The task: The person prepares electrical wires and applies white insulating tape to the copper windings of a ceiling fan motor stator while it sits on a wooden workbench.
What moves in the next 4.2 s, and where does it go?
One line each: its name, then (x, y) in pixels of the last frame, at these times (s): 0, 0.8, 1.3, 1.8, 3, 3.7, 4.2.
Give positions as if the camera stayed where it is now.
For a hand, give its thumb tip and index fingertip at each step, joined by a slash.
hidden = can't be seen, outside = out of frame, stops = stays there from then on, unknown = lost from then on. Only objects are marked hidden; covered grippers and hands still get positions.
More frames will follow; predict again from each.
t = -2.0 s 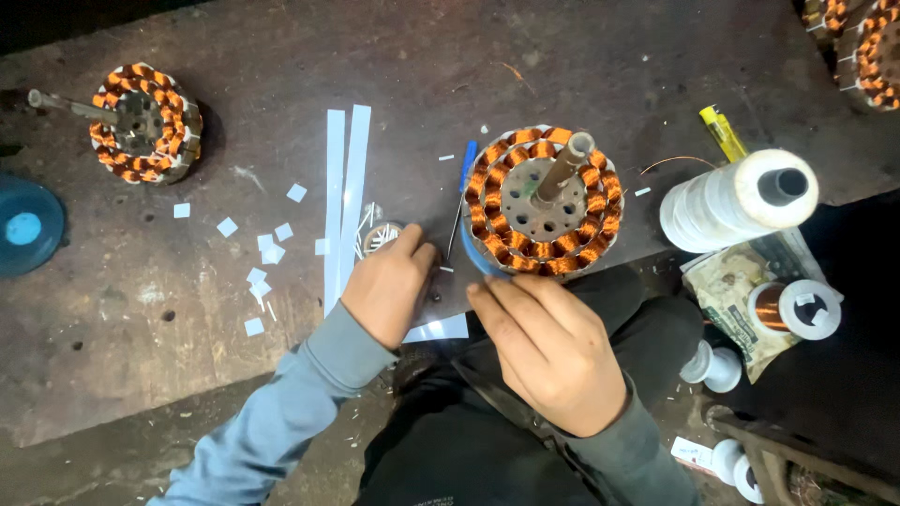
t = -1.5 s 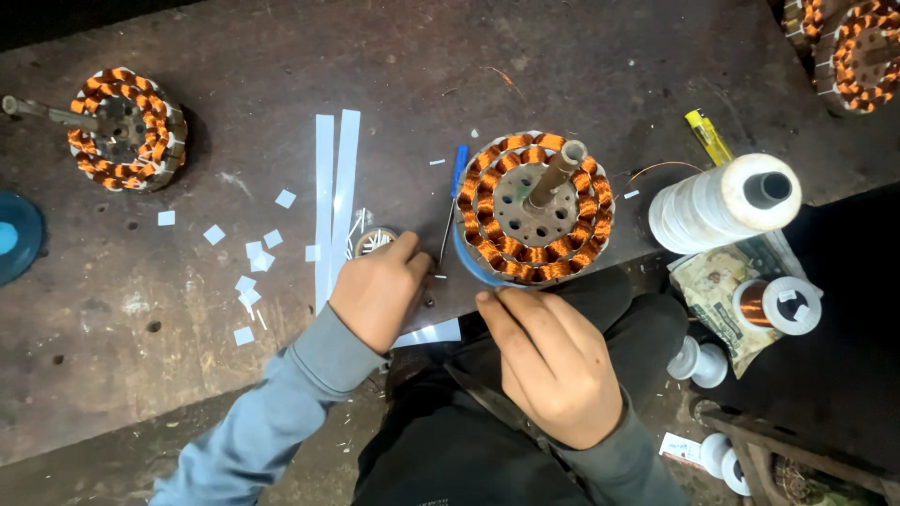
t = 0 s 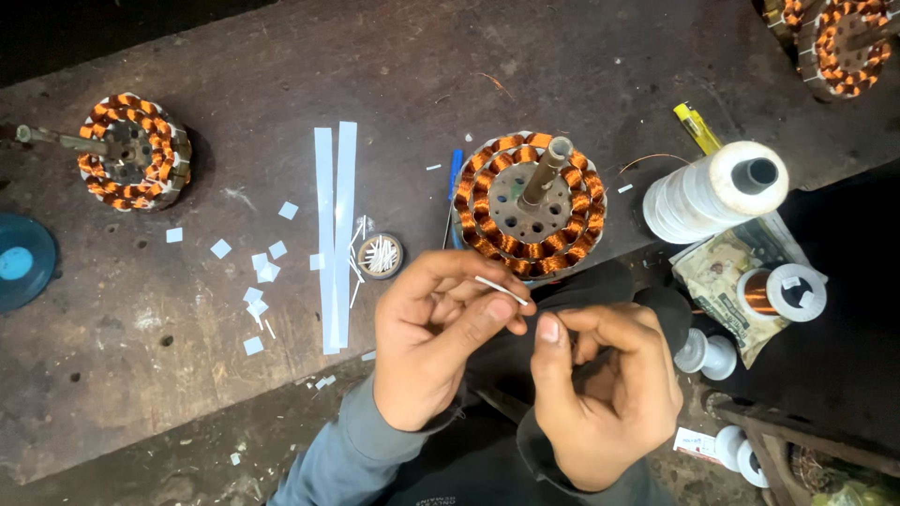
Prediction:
short white insulating sleeve: (501, 290) (512, 295) (508, 292) (512, 293) (514, 288) (537, 284) (554, 281)
left hand: (497, 306)/(495, 270) (507, 313)/(498, 277) (506, 312)/(497, 276) (508, 312)/(502, 275) (514, 307)/(510, 262) (538, 325)/(547, 297) (537, 297)/(554, 267)
right hand: (546, 318)/(574, 320) (537, 309)/(568, 313) (541, 306)/(571, 312) (540, 307)/(569, 313) (542, 320)/(597, 304) (559, 317)/(588, 317) (577, 333)/(683, 338)

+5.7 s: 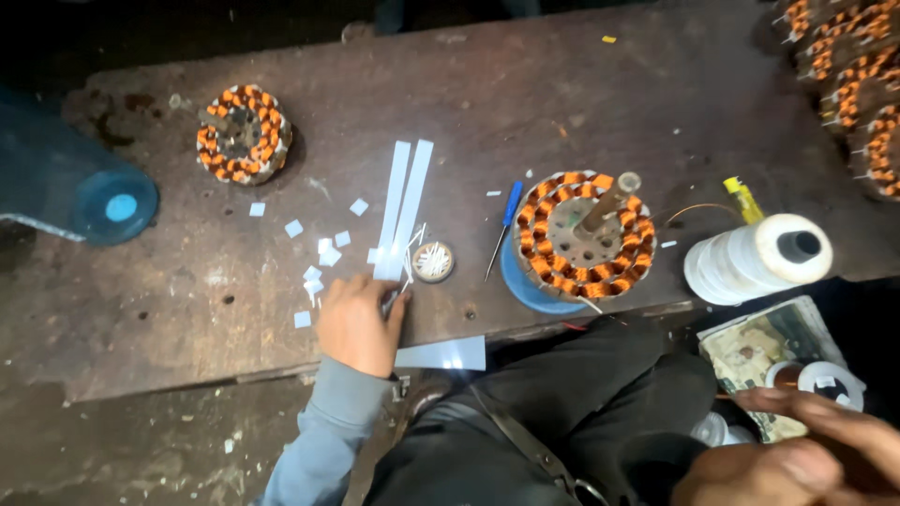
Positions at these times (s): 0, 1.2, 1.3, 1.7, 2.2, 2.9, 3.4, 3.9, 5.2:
short white insulating sleeve: hidden (647, 416) (653, 416) (794, 406) (735, 374) (740, 403) (731, 401) (730, 402) (589, 309)
left hand: (404, 297)/(394, 291) (626, 422)/(632, 393) (617, 400)/(624, 378) (597, 280)/(595, 264) (639, 331)/(651, 315) (652, 366)/(668, 341) (651, 369)/(670, 343) (646, 366)/(665, 340) (569, 305)/(580, 287)
right hand: (791, 444)/(797, 404) (637, 425)/(657, 403) (663, 424)/(680, 414) (800, 413)/(827, 417) (727, 379)/(754, 382) (738, 401)/(794, 418) (728, 397)/(785, 417) (722, 397)/(783, 415) (609, 283)/(613, 263)

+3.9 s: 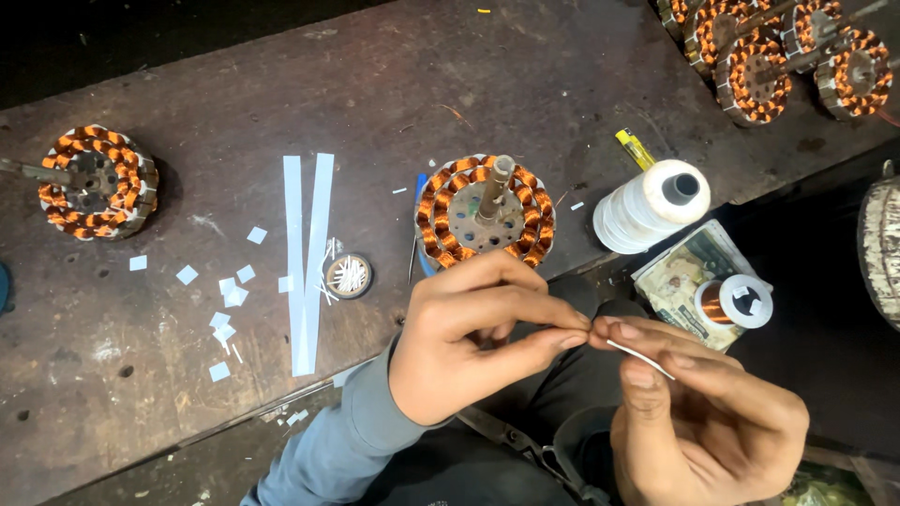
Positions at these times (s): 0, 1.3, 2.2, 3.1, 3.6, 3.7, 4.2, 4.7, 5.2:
short white insulating sleeve: (641, 358) (473, 294) (466, 287) (472, 279) (474, 282) (473, 280) (487, 281) (545, 286) (561, 288)
left hand: (561, 343)/(572, 314) (481, 299)/(487, 278) (485, 313)/(487, 292) (507, 303)/(506, 280) (511, 306)/(508, 289) (511, 305)/(510, 290) (520, 309)/(520, 289) (551, 317)/(558, 291) (549, 322)/(565, 298)
right hand: (633, 356)/(688, 359) (543, 254)/(543, 234) (536, 255)/(550, 225) (529, 261)/(554, 255) (528, 262)/(546, 246) (527, 261)/(547, 248) (527, 254)/(545, 244) (662, 314)/(662, 312) (616, 347)/(696, 341)

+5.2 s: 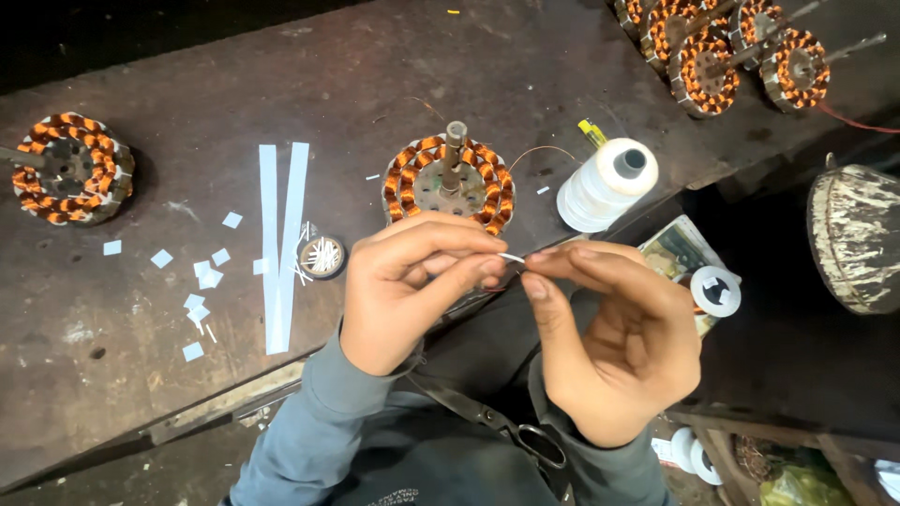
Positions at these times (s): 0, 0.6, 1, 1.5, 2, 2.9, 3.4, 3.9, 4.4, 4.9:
short white insulating sleeve: (510, 257) (513, 253) (519, 257) hidden hidden (544, 196) hidden hidden hidden hidden
short white insulating sleeve: hidden hidden hidden hidden hidden hidden (319, 287) (388, 321) (651, 345) (652, 327)
left hand: (480, 265)/(494, 243) (477, 255)/(484, 238) (479, 261)/(487, 242) (482, 276)/(484, 230) (488, 251)/(495, 231) (296, 281)/(294, 272) (302, 290)/(300, 285) (354, 325)/(357, 318) (489, 238)/(488, 219) (499, 225)/(494, 206)
right hand: (534, 278)/(593, 258) (565, 267)/(648, 293) (534, 273)/(602, 269) (571, 252)/(619, 283) (590, 224)/(619, 248) (667, 378)/(688, 361) (545, 385)/(582, 382) (428, 364)/(444, 336) (641, 347)/(666, 344) (643, 330)/(662, 328)

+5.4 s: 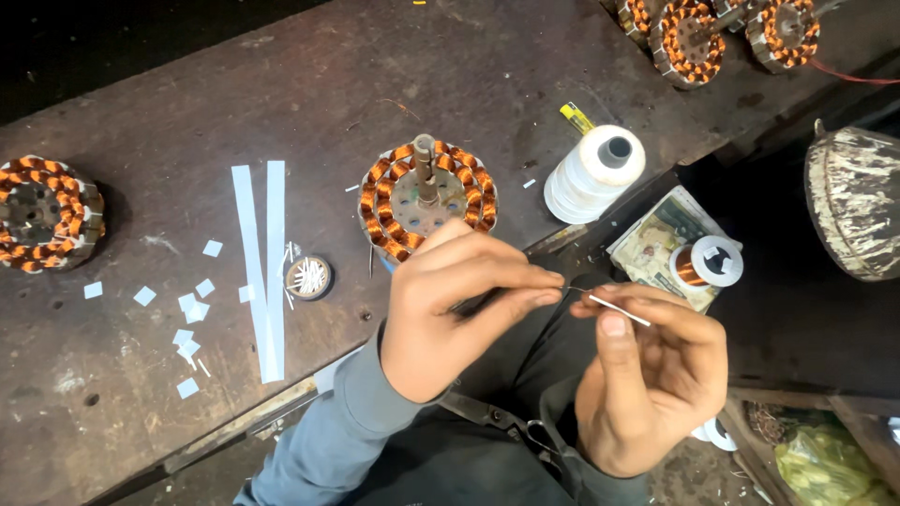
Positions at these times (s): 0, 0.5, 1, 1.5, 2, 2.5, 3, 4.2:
short white insulating sleeve: (619, 309) (623, 326) (602, 319) (578, 289) (525, 274) hidden hidden hidden
left hand: (544, 298)/(548, 277) (550, 312)/(557, 285) (551, 311)/(557, 289) (524, 295)/(526, 267) (505, 283)/(507, 258) (495, 271)/(502, 251) (303, 293)/(298, 284) (317, 314)/(304, 308)
right hand: (614, 316)/(635, 316) (618, 333)/(637, 328) (590, 324)/(615, 326) (571, 300)/(591, 286) (541, 288)/(561, 274) (539, 261)/(553, 266) (750, 363)/(717, 306) (556, 388)/(587, 381)

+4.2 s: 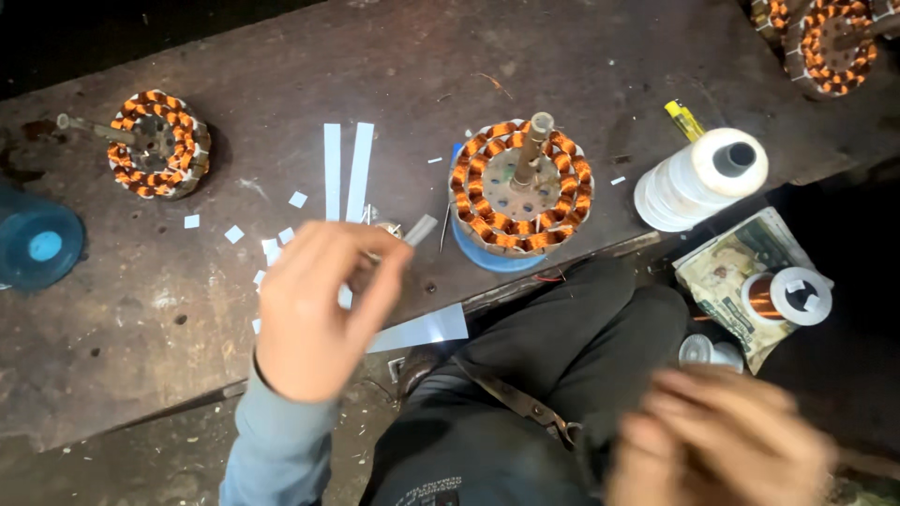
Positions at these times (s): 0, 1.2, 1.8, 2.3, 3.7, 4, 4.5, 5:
short white insulating sleeve: (419, 231) (756, 315) (726, 227) (676, 226) (689, 209) (719, 203) (657, 197) (626, 150)
left hand: (399, 262)/(389, 254) (595, 214)/(599, 198) (631, 235)/(643, 209) (629, 236)/(638, 212) (609, 223)/(617, 196) (614, 226)/(615, 205) (598, 200)/(605, 179) (561, 187)/(569, 170)
right hand: (629, 380)/(667, 380) (745, 321)/(779, 310) (750, 227)/(768, 220) (696, 232)/(718, 218) (668, 218)/(747, 193) (681, 209)/(749, 226) (645, 208)/(767, 201) (617, 157)/(627, 156)

